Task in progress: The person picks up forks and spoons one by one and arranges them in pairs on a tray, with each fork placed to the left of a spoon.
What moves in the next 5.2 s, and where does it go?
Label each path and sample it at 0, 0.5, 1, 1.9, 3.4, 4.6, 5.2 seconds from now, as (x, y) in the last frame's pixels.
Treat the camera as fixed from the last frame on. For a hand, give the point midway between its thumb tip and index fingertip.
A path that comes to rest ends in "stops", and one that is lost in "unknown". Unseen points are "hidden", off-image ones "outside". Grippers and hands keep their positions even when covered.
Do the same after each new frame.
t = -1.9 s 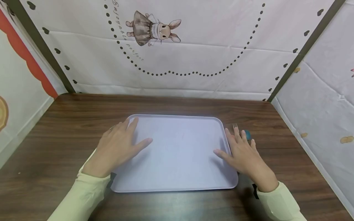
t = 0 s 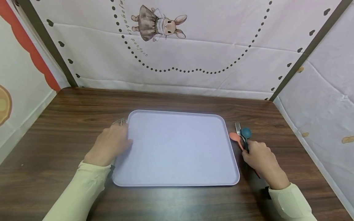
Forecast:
teal plastic spoon: (246, 141) (246, 143) (247, 144) (228, 145) (221, 145) stops
right hand: (239, 151) (239, 152) (238, 149) (223, 150) (214, 149) (229, 144) (235, 144)

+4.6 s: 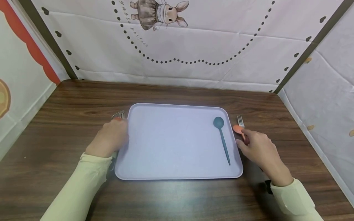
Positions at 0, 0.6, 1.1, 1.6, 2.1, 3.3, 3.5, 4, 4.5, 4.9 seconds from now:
fork with light blue handle: (241, 123) (241, 123) (241, 123) (249, 138) (250, 138) (242, 136) (240, 136) (232, 134) (225, 135) (219, 137)
right hand: (232, 138) (238, 138) (243, 139) (246, 143) (247, 143) (239, 141) (238, 141) (230, 139) (223, 141) (218, 142)

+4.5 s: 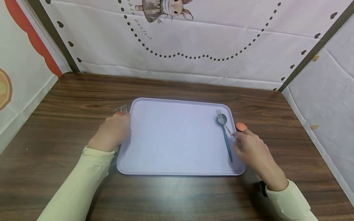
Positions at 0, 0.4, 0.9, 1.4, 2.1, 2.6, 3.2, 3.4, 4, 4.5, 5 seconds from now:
fork with light blue handle: (231, 133) (224, 135) (220, 137) (215, 138) stops
right hand: (227, 138) (221, 139) (215, 142) (209, 145) (205, 156) (205, 155) (208, 155) (209, 155) (212, 147) (221, 147) (229, 147)

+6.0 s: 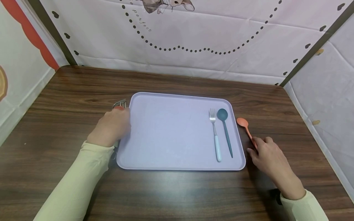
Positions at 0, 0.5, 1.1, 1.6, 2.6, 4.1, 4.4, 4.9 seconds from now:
orange plastic spoon: (251, 139) (251, 139) (251, 137) (245, 133) (226, 133) (202, 135) (198, 135) (195, 137)
right hand: (243, 144) (247, 145) (246, 147) (240, 142) (223, 143) (199, 142) (195, 145) (192, 153)

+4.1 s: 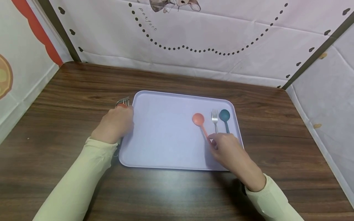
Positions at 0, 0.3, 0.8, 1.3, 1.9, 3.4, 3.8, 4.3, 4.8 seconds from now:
orange plastic spoon: (206, 135) (202, 135) (199, 136) (196, 134) stops
right hand: (202, 142) (197, 145) (194, 152) (189, 148) (189, 145) (209, 126) (221, 123) (227, 127) (229, 130)

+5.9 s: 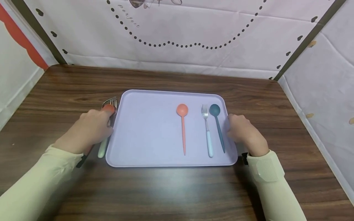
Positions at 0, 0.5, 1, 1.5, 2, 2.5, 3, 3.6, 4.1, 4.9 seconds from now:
fork with pale green handle: (108, 128) (110, 127) (112, 125) (121, 125) (134, 128) (145, 129) (151, 133) (162, 131) (168, 132) (173, 133)
left hand: (104, 123) (102, 125) (104, 121) (110, 122) (122, 123) (131, 123) (139, 126) (151, 126) (155, 130) (160, 130)

